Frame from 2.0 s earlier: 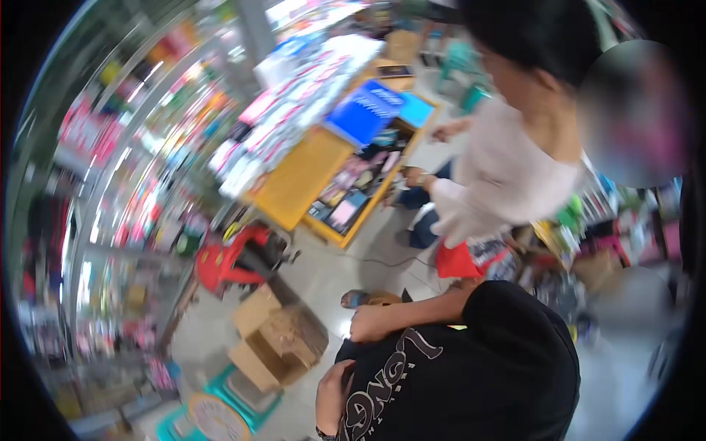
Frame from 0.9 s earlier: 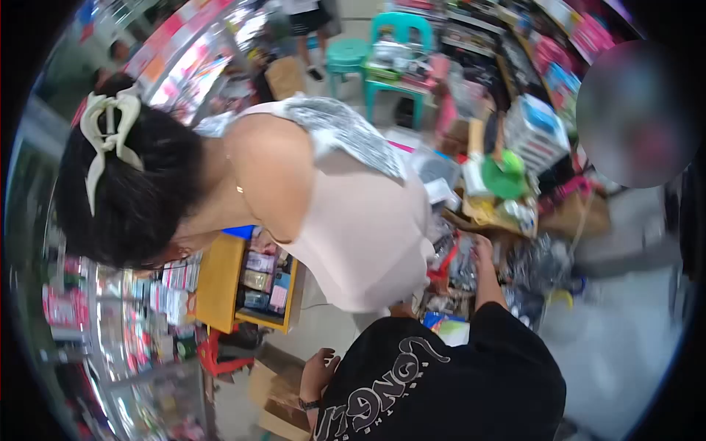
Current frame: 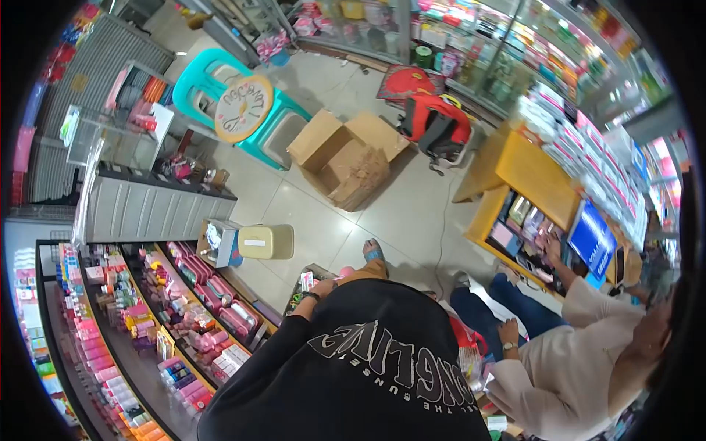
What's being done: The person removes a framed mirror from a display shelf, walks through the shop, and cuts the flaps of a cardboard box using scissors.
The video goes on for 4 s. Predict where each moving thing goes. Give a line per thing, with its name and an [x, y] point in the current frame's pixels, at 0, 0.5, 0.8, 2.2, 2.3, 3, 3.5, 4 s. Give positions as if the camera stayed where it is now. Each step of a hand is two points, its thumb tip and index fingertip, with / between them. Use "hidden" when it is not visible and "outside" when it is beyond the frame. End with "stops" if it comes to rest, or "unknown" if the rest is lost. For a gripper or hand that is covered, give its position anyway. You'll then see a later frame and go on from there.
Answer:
open brown cardboard box: [345, 161] [345, 161] [345, 161] [336, 171] [333, 170] [376, 179] [382, 180] [379, 171]
yellow-handled scissors: hidden [439, 228] [415, 157] [350, 189] [347, 197] [363, 215] [375, 231] [365, 220]
left hand: [339, 289]/[336, 292] [301, 227]/[302, 231] [269, 200]/[269, 206] [297, 170]/[307, 168] [297, 171]/[305, 168] [321, 209]/[328, 209] [327, 197]/[334, 200] [337, 184]/[344, 188]
right hand: [525, 358]/[527, 355] [441, 232]/[437, 231] [418, 164]/[411, 163] [342, 187]/[354, 189] [342, 194]/[354, 197] [355, 219]/[365, 224] [368, 225]/[374, 229] [363, 216]/[368, 218]

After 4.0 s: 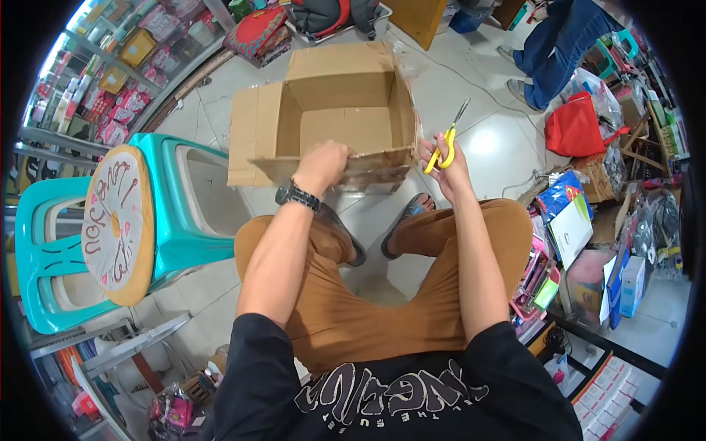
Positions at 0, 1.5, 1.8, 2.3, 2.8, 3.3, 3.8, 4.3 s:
open brown cardboard box: [333, 121] [326, 106] [327, 103] [327, 103] [322, 119] [319, 122] stops
yellow-handled scissors: [448, 139] [420, 186] [418, 184] [418, 189] [407, 203] [396, 212] [385, 205] [384, 194]
left hand: [335, 163]/[350, 155] [389, 144]/[378, 143] [386, 155]/[376, 147] [386, 166]/[375, 156] [395, 195]/[392, 167] [379, 215]/[382, 180] [376, 213]/[382, 171] [372, 205]/[380, 158]
right hand: [443, 133]/[441, 137] [415, 181]/[417, 198] [414, 179]/[416, 197] [409, 186]/[416, 200] [399, 203]/[407, 215] [385, 212]/[392, 221] [381, 204]/[382, 215] [380, 190]/[384, 204]

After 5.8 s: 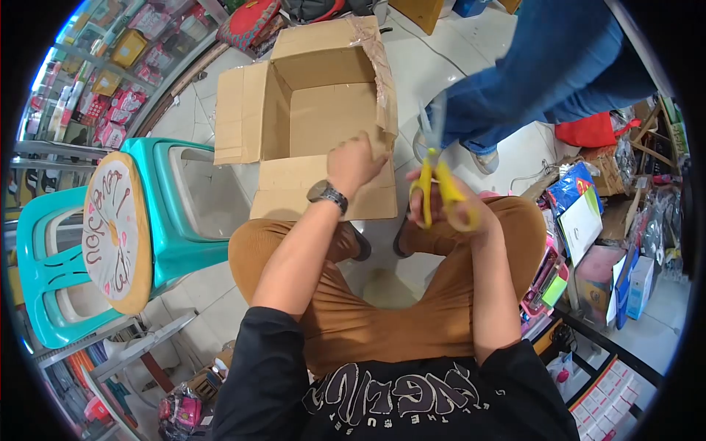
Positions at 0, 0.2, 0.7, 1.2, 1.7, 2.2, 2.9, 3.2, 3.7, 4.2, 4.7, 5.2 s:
open brown cardboard box: [318, 116] [320, 110] [319, 111] [286, 105] [293, 115] [297, 109] [324, 105] [329, 104] [364, 114] [370, 118] [361, 121] [334, 122]
yellow-handled scissors: [436, 171] [471, 141] [449, 141] [400, 128] [403, 131] [400, 134] [410, 142] [427, 148] [418, 160] [445, 238] [418, 206] [398, 199]
left hand: [378, 160]/[366, 146] [388, 127]/[374, 105] [330, 118]/[330, 99] [293, 156]/[292, 142] [339, 194]/[342, 169] [319, 173]/[308, 164] [328, 154]/[319, 147] [320, 190]/[304, 196] [405, 190]/[400, 199] [355, 206]/[353, 188] [373, 199]/[373, 178] [372, 190]/[390, 169]
right hand: [440, 191]/[409, 177] [480, 145]/[442, 135] [443, 140]/[426, 137] [389, 130]/[377, 129] [389, 132]/[380, 130] [386, 140]/[378, 137] [393, 151]/[397, 147] [411, 156]/[418, 156] [411, 173]/[418, 163] [445, 233]/[430, 243] [412, 197]/[404, 214] [397, 195]/[385, 207]

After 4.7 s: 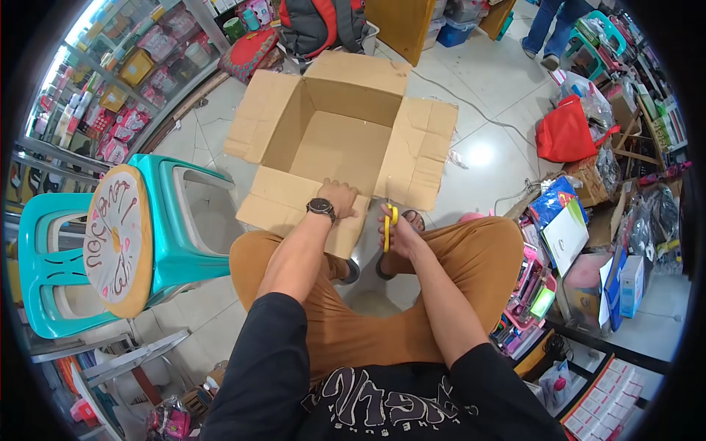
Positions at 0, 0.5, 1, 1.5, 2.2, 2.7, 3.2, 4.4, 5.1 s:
open brown cardboard box: [340, 143] [317, 145] [330, 140] [332, 140] [337, 137] [343, 134] stops
yellow-handled scissors: [389, 214] [372, 209] [381, 205] [393, 204] [403, 207] [408, 203] [396, 202] [385, 204] [390, 203]
left hand: [351, 210]/[351, 193] [350, 203]/[365, 184] [355, 201]/[372, 183] [360, 200]/[374, 181] [361, 191]/[377, 180] [377, 195]/[386, 175] [377, 201]/[380, 177] [371, 203]/[381, 184] [372, 200]/[382, 184]
right hand: [383, 205]/[378, 222] [370, 204]/[361, 216] [380, 198]/[369, 210] [393, 198]/[381, 209] [399, 200]/[392, 211] [405, 197]/[397, 207] [393, 198]/[386, 207] [379, 201]/[375, 211] [379, 207]/[381, 215]

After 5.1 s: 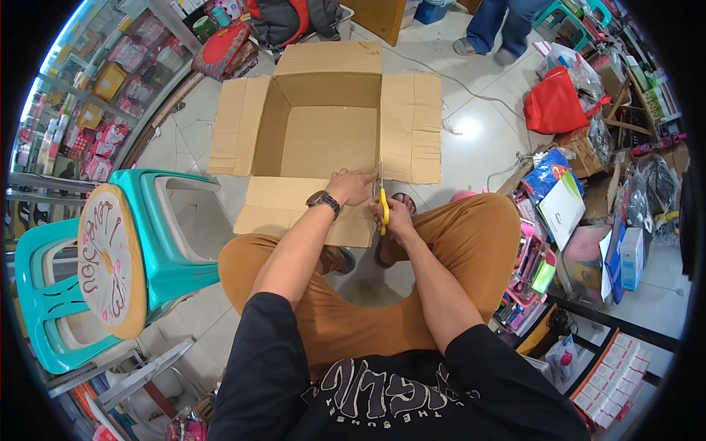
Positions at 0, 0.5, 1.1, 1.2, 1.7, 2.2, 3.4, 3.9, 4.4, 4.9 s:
open brown cardboard box: [327, 132] [331, 135] [331, 135] [333, 135] [334, 135] [346, 136] [341, 138] [345, 137] [341, 145] [341, 139]
yellow-handled scissors: [382, 196] [384, 197] [384, 199] [387, 195] [387, 196] [397, 194] [396, 193] [393, 199] [402, 206] [395, 195]
left hand: [363, 194]/[372, 176] [367, 197]/[376, 180] [364, 199]/[376, 182] [365, 201]/[378, 183] [367, 202]/[380, 184] [377, 207]/[386, 189] [373, 212]/[377, 197] [369, 213]/[371, 197] [379, 221]/[378, 206] [377, 209]/[376, 199]
right hand: [371, 201]/[374, 209] [375, 193]/[376, 206] [373, 193]/[377, 207] [377, 188]/[379, 203] [375, 192]/[379, 206] [386, 183]/[387, 203] [384, 185]/[386, 202] [383, 191]/[382, 213] [406, 187]/[388, 215] [395, 176]/[384, 202]

